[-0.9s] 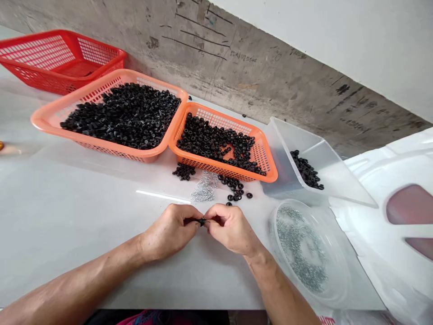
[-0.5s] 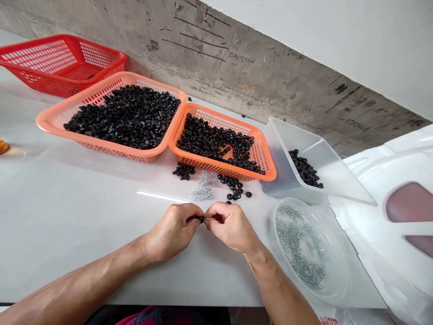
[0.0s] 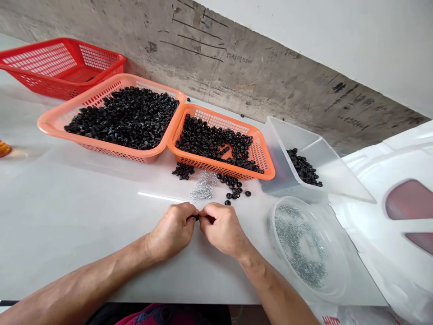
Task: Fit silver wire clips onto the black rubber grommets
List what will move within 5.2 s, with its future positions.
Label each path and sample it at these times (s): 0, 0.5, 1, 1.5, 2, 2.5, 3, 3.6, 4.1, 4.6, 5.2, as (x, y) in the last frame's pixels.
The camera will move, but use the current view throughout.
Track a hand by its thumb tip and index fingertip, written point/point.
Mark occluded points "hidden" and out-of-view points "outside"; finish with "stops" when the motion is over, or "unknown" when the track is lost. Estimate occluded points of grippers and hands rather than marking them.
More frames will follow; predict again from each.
black rubber grommet: hidden hidden hidden hidden hidden hidden hidden (181, 184) (182, 185) (184, 190) (200, 209)
left hand: (193, 216)/(202, 222) (198, 220)/(211, 223) (208, 229)/(229, 224) (195, 200)/(195, 187) (194, 201)/(195, 193) (195, 212)/(202, 212) (200, 224)/(207, 225) (186, 186)/(183, 185) (186, 187)/(183, 185) (188, 192)/(188, 192) (198, 214)/(204, 210)
right hand: (206, 216)/(204, 225) (209, 223)/(197, 216) (201, 226)/(198, 224) (306, 167)/(280, 165) (244, 199)/(238, 194) (247, 192)/(241, 189) (234, 197)/(230, 194) (210, 204)/(197, 198) (201, 206)/(199, 208) (210, 201)/(205, 205) (210, 209)/(202, 208)

